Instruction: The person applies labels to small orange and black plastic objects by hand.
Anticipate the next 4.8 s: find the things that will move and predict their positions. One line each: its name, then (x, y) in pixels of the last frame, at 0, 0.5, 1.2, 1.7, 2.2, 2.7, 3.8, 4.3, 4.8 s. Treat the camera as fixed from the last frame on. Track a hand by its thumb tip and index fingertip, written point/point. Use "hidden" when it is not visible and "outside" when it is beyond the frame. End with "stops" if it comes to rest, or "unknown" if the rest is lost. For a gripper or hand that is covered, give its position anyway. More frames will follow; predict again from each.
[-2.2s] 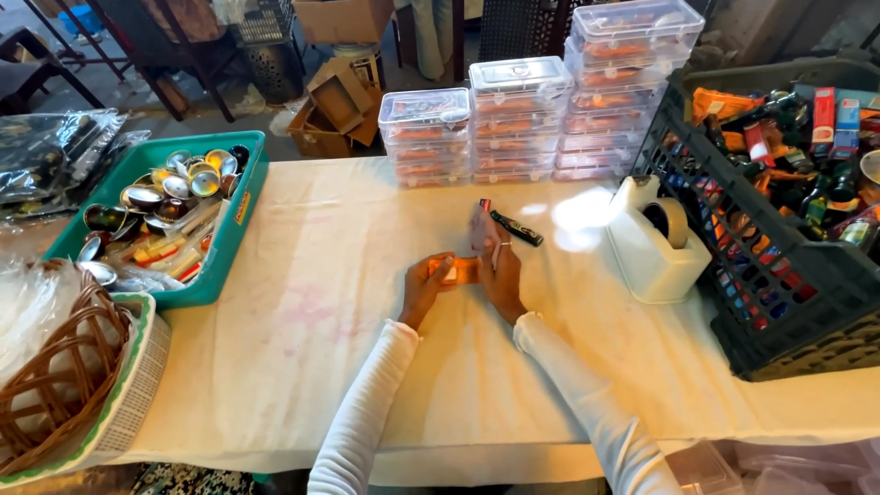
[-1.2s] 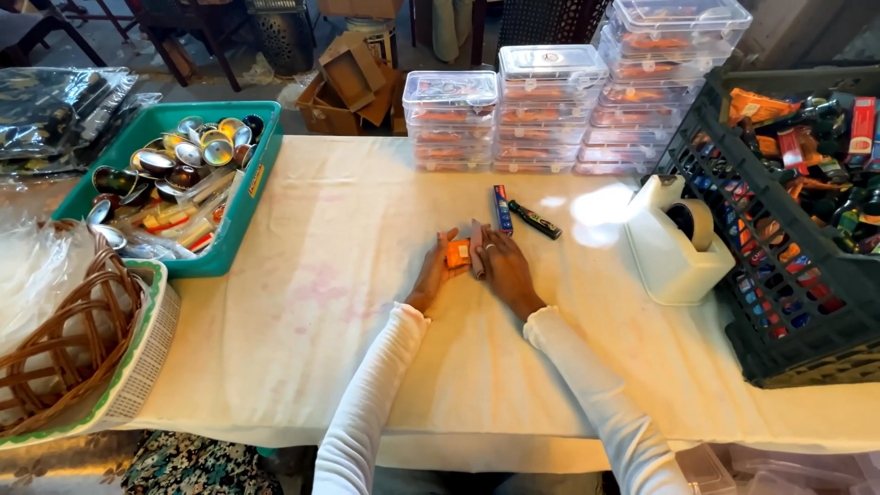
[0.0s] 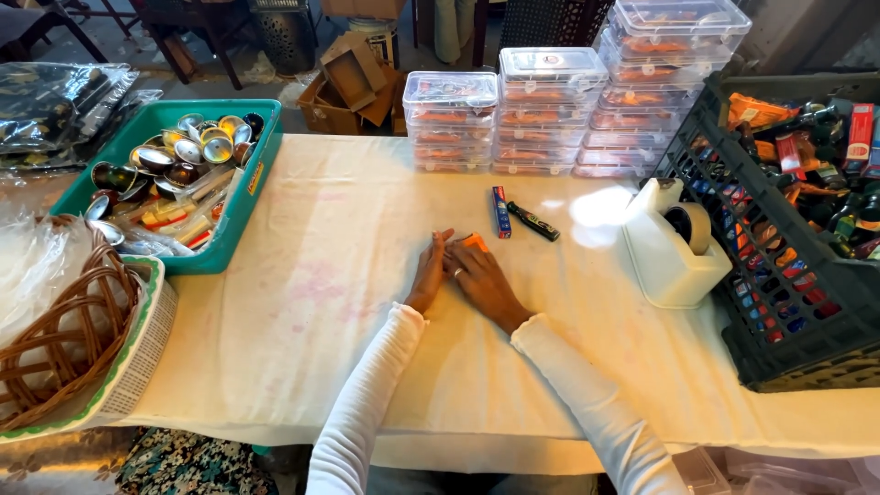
small orange packet: (470, 246) (469, 243) (456, 256) (458, 259) (460, 255) (452, 253) (453, 250) (455, 262) (466, 255)
small pinkish-brown sheet: (448, 247) (440, 242) (469, 239) (471, 235) (471, 234) (465, 239) (458, 236) stops
left hand: (435, 234)/(455, 231) (437, 236)/(444, 229) (445, 238)/(448, 230) (474, 264)/(458, 225) (465, 262)/(456, 222) (461, 254)/(439, 229) (458, 258)/(457, 233) (444, 238)/(457, 248) (446, 238)/(458, 240)
right hand: (459, 275)/(450, 258) (458, 273)/(448, 253) (474, 255)/(475, 243) (476, 253)/(470, 229) (477, 250)/(474, 231) (474, 253)/(470, 231) (469, 256)/(458, 233) (468, 258)/(461, 240) (459, 266)/(456, 242)

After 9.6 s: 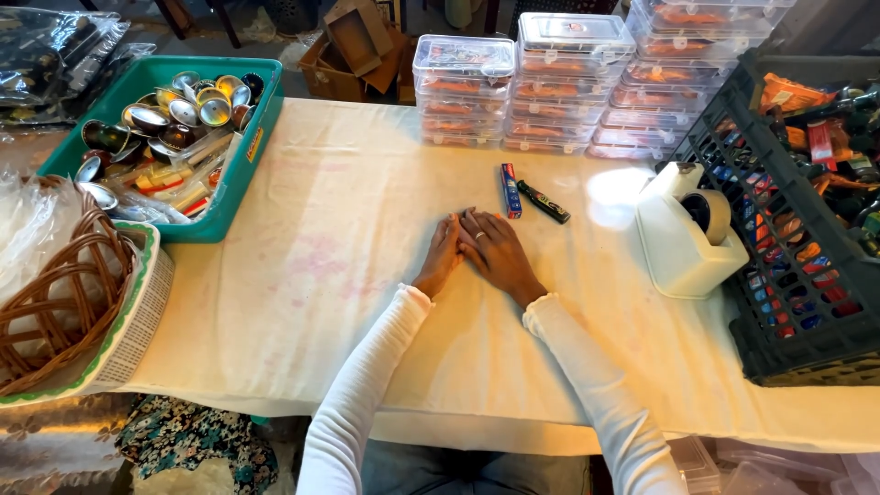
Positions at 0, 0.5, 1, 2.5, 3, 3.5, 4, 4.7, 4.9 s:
small orange packet: (478, 231) (479, 230) (463, 238) (460, 234) (465, 235) (463, 233) (479, 206) hidden hidden
small pinkish-brown sheet: (463, 220) (464, 219) (469, 220) (473, 213) (476, 213) (476, 217) (498, 221) (447, 222) (467, 214)
left hand: (451, 214)/(464, 216) (452, 215)/(464, 217) (452, 216)/(461, 218) (442, 214)/(460, 216) (475, 237)/(474, 224) (471, 233)/(465, 221) (475, 230)/(456, 197) (449, 221)/(470, 226) (466, 220)/(480, 226)
right hand: (463, 245)/(464, 212) (465, 242)/(467, 212) (470, 236)/(474, 214) (473, 234)/(474, 213) (481, 226)/(480, 201) (475, 234)/(482, 207) (488, 221)/(498, 207) (460, 255)/(455, 225) (475, 243)/(471, 214)

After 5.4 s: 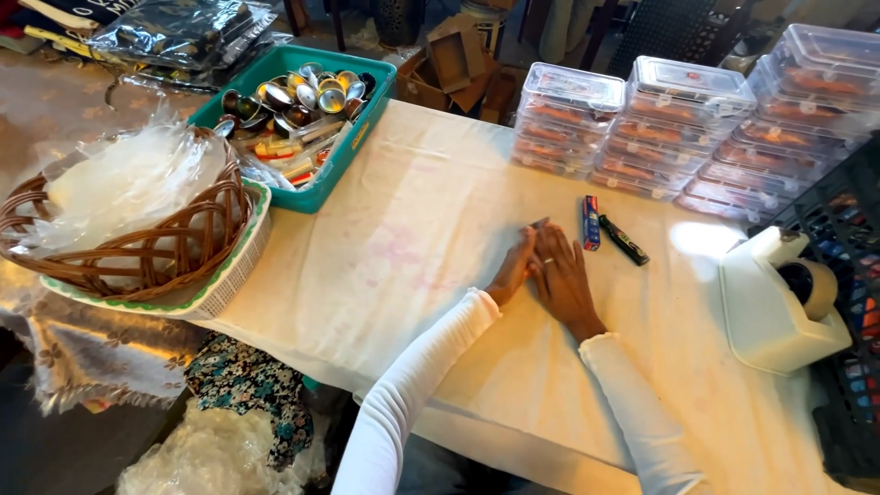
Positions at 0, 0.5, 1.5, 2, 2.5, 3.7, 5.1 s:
small orange packet: hidden (550, 283) (543, 283) (538, 288) (531, 285) (533, 284) (535, 241)
small pinkish-brown sheet: (540, 228) (575, 254) (562, 239) (544, 247) (535, 232) (539, 234) (556, 238)
left hand: (529, 232)/(549, 242) (569, 263)/(570, 270) (555, 255)/(558, 267) (544, 248)/(548, 275) (536, 238)/(547, 244) (522, 230)/(536, 234) (543, 246)/(538, 238)
right hand: (536, 265)/(539, 232) (568, 251)/(580, 265) (554, 251)/(562, 234) (550, 255)/(552, 244) (540, 256)/(543, 235) (543, 253)/(543, 229) (559, 244)/(560, 226)

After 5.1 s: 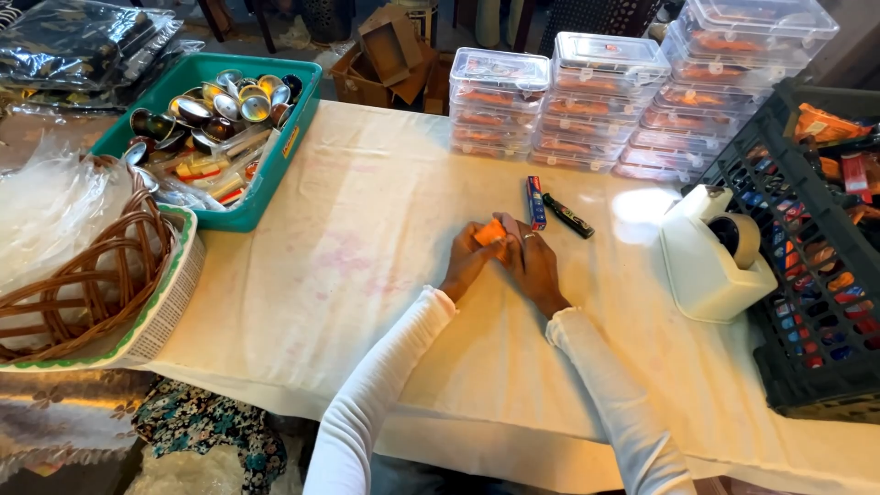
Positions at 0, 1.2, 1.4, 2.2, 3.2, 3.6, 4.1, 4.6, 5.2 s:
small orange packet: (490, 234) (484, 237) (476, 228) (483, 237) (484, 245) (491, 248) (491, 257) (479, 251) (486, 251)
small pinkish-brown sheet: (507, 230) (497, 227) (494, 228) (504, 219) (503, 221) (507, 231) (501, 231) (491, 219) (495, 217)
left hand: (498, 238)/(492, 231) (491, 235)/(491, 230) (472, 221)/(473, 218) (490, 232)/(489, 226) (491, 238)/(491, 222) (504, 249)/(507, 240) (497, 239)/(503, 236) (474, 217)/(492, 219) (472, 216)/(499, 225)
right hand: (510, 235)/(510, 217) (504, 237)/(499, 213) (503, 237)/(501, 215) (505, 237)/(506, 210) (504, 239)/(502, 214) (511, 235)/(505, 215) (504, 239)/(504, 217) (494, 247)/(490, 217) (498, 242)/(497, 216)

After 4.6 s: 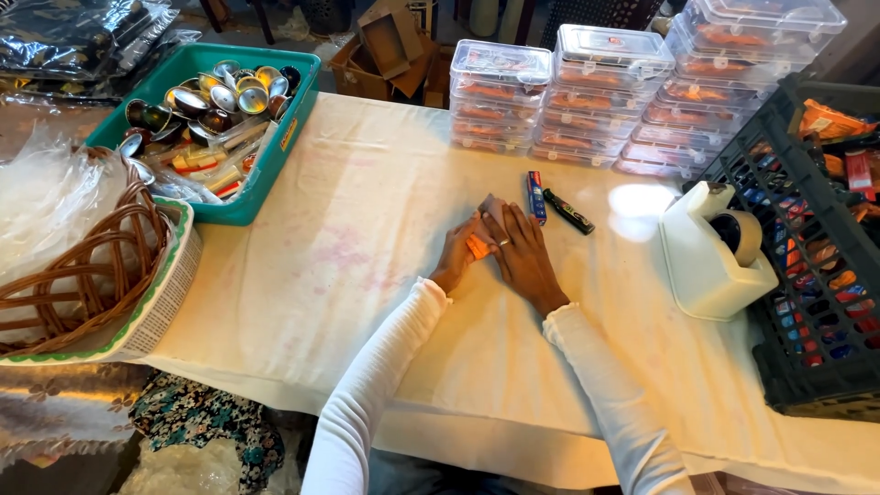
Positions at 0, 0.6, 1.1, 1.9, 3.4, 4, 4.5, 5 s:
small orange packet: (478, 246) (485, 246) (487, 243) (494, 247) (507, 243) (511, 250) (517, 257) (485, 235)
small pinkish-brown sheet: (491, 214) (495, 212) (503, 211) (512, 218) (529, 215) (522, 212) (558, 212) (495, 218)
left hand: (474, 212)/(491, 214) (471, 211)/(498, 220) (463, 208)/(501, 220) (500, 233)/(508, 223) (500, 242)/(505, 221) (510, 247)/(513, 231) (515, 254)/(516, 240) (486, 227)/(480, 218)
right hand: (493, 243)/(490, 212) (498, 237)/(497, 211) (502, 235)/(501, 210) (511, 228)/(512, 208) (549, 214)/(534, 224) (536, 216)/(530, 208) (574, 213)/(571, 201) (500, 237)/(505, 203)

